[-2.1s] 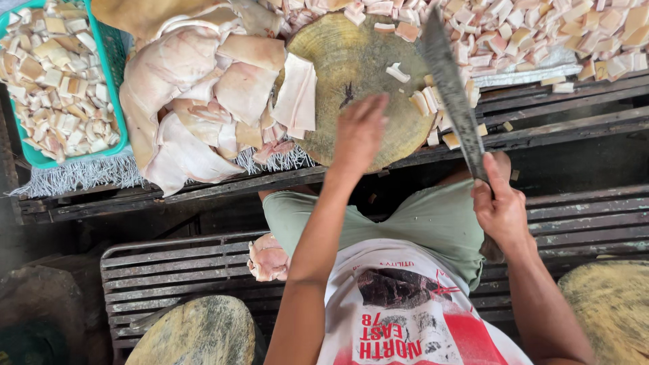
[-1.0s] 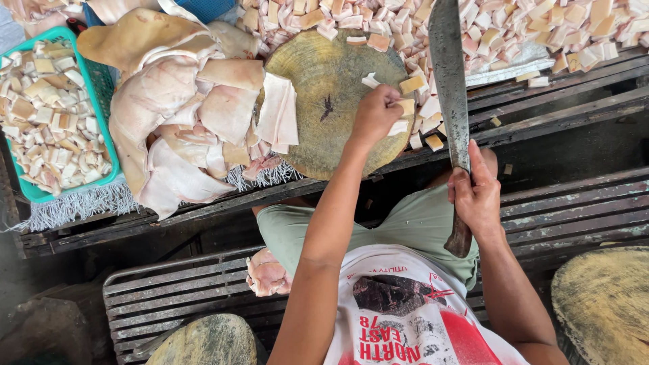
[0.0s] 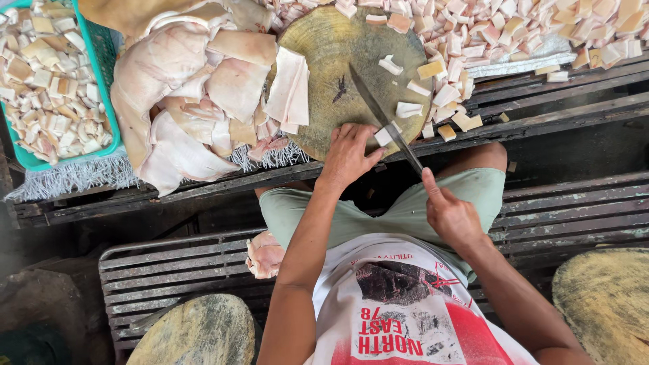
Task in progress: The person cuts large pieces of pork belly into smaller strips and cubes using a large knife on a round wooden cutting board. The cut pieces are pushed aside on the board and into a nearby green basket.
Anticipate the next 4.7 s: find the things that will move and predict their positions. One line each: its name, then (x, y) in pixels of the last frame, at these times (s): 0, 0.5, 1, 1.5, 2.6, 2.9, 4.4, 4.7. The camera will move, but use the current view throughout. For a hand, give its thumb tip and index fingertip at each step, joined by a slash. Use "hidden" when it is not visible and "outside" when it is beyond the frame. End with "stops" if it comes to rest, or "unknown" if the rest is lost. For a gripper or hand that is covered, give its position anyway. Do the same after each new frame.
large machete knife: (393, 132) (387, 151) (439, 104) (418, 109) (409, 123) (464, 104) (440, 106) (383, 135)
pale pork belly strip: (281, 86) (281, 86) (282, 83) (285, 86) (385, 136) (384, 135) (387, 124) (387, 126)
left hand: (383, 153)/(374, 130) (311, 116)/(287, 95) (307, 114)/(282, 94) (295, 98)/(271, 78) (370, 167)/(365, 147) (358, 171)/(362, 154) (367, 154)/(370, 145) (369, 154)/(369, 147)
right hand: (433, 203)/(427, 170) (440, 209)/(430, 177) (462, 167)/(465, 134) (442, 166)/(444, 134) (445, 193)/(442, 159) (469, 186)/(486, 157) (454, 190)/(469, 164) (428, 200)/(422, 166)

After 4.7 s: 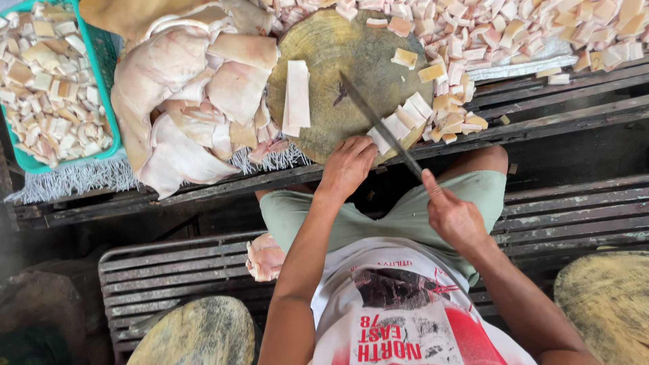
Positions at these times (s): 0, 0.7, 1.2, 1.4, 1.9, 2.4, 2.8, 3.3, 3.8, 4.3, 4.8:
large machete knife: (387, 137) (425, 114) (432, 111) (440, 109) (476, 99) (469, 97) (432, 109) (426, 114) (419, 117) (405, 133) (412, 127)
pale pork belly strip: (298, 94) (305, 95) (321, 96) (384, 119) (384, 135) (382, 136) (378, 140) (377, 143) (378, 142) (383, 135) hidden
pale pork belly strip: (290, 129) (290, 129) (290, 129) (290, 129) (290, 129) (290, 129) (290, 129) (290, 129) (290, 129) (309, 106) (322, 108)
left hand: (372, 156)/(373, 149) (312, 124)/(289, 102) (329, 113)/(323, 95) (363, 139)/(364, 118) (368, 149)/(366, 136) (367, 143)/(365, 131) (368, 143)/(364, 130) (371, 142)/(365, 137) (372, 140)/(365, 138) (326, 124)/(295, 97) (324, 129)/(313, 110)
right hand: (432, 202)/(426, 168) (451, 179)/(453, 145) (454, 175)/(459, 141) (458, 180)/(468, 147) (473, 187)/(491, 161) (471, 189)/(489, 163) (461, 192)/(469, 161) (458, 195)/(464, 164) (454, 200)/(460, 168) (439, 203)/(442, 171) (449, 192)/(447, 161)

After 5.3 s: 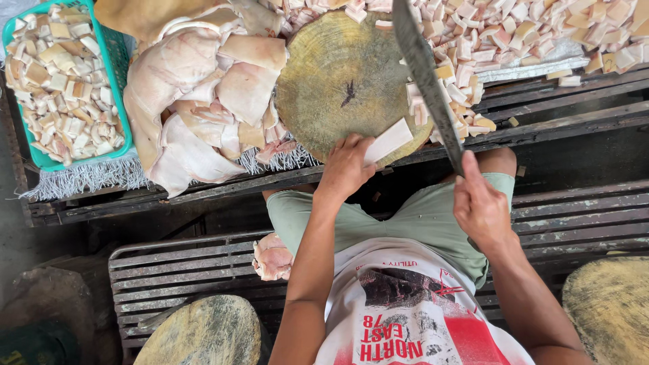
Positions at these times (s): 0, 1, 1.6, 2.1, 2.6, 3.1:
large machete knife: (436, 101) (414, 113) (450, 101) (436, 109) (405, 141) (418, 93)
left hand: (372, 166)/(371, 139) (370, 169)/(370, 161) (376, 164)/(374, 159) (378, 162)/(374, 157) (363, 152)/(359, 147) (351, 122)/(347, 113)
right hand: (464, 184)/(474, 154) (454, 193)/(458, 162) (465, 198)/(483, 173) (454, 201)/(467, 175) (451, 216)/(448, 182) (436, 155)/(441, 122)

